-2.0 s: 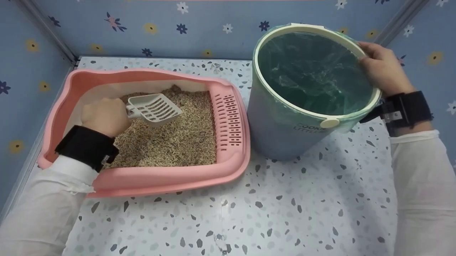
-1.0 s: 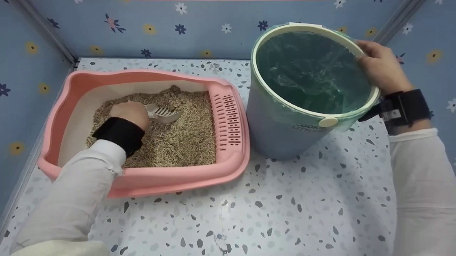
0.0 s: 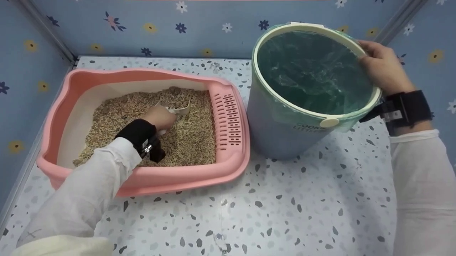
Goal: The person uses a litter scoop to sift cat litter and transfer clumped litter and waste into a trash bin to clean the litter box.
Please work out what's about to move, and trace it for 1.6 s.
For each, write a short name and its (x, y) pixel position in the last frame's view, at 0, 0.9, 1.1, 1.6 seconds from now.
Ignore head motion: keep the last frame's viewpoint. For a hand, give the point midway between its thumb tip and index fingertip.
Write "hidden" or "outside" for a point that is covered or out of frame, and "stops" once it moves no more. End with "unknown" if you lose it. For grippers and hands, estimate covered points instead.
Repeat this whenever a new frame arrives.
white slotted litter scoop: (177, 111) (172, 98) (172, 97) (178, 98)
brown litter clump: (175, 90) (174, 88) (175, 88) (186, 90)
left hand: (166, 112) (165, 117) (164, 118) (155, 121)

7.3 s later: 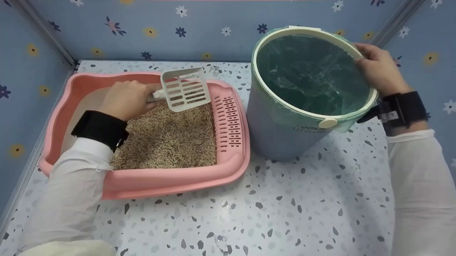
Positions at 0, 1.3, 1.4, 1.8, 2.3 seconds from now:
white slotted litter scoop: (183, 90) (170, 118) (169, 118) (168, 118) (164, 118)
left hand: (151, 96) (134, 122) (134, 124) (135, 122) (139, 93)
right hand: (347, 49) (347, 48) (347, 49) (350, 46) (372, 23)

